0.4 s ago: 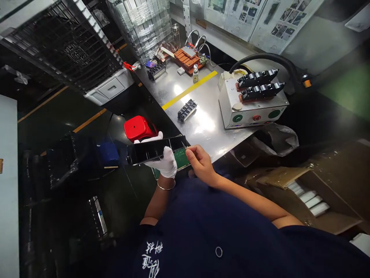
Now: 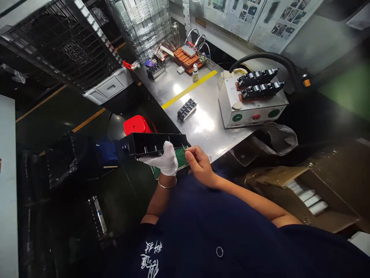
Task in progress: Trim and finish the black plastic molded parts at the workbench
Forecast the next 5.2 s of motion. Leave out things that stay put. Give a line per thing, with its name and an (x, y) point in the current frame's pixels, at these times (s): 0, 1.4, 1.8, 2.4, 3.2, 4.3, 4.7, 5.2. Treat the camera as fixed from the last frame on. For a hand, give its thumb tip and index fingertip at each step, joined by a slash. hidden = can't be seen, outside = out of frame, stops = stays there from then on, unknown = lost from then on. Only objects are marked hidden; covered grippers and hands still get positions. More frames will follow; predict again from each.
long black plastic molded part: (155, 144) (145, 138) (169, 142) (185, 156) (181, 179) (183, 171) (184, 169) (188, 159)
thin metal trimming knife: (185, 148) (181, 146) (190, 160) (200, 126) (213, 145) (200, 148) (202, 146) (207, 161)
left hand: (162, 140)/(129, 143) (141, 137)/(138, 130) (162, 130)/(167, 130) (191, 146)/(192, 144) (187, 165)/(195, 177) unknown
right hand: (187, 151)/(186, 154) (184, 147)/(185, 151) (195, 161)/(190, 161) (200, 129)/(199, 131) (207, 155)/(207, 154) (200, 148)/(204, 158) (204, 148)/(202, 153) (203, 162)/(209, 165)

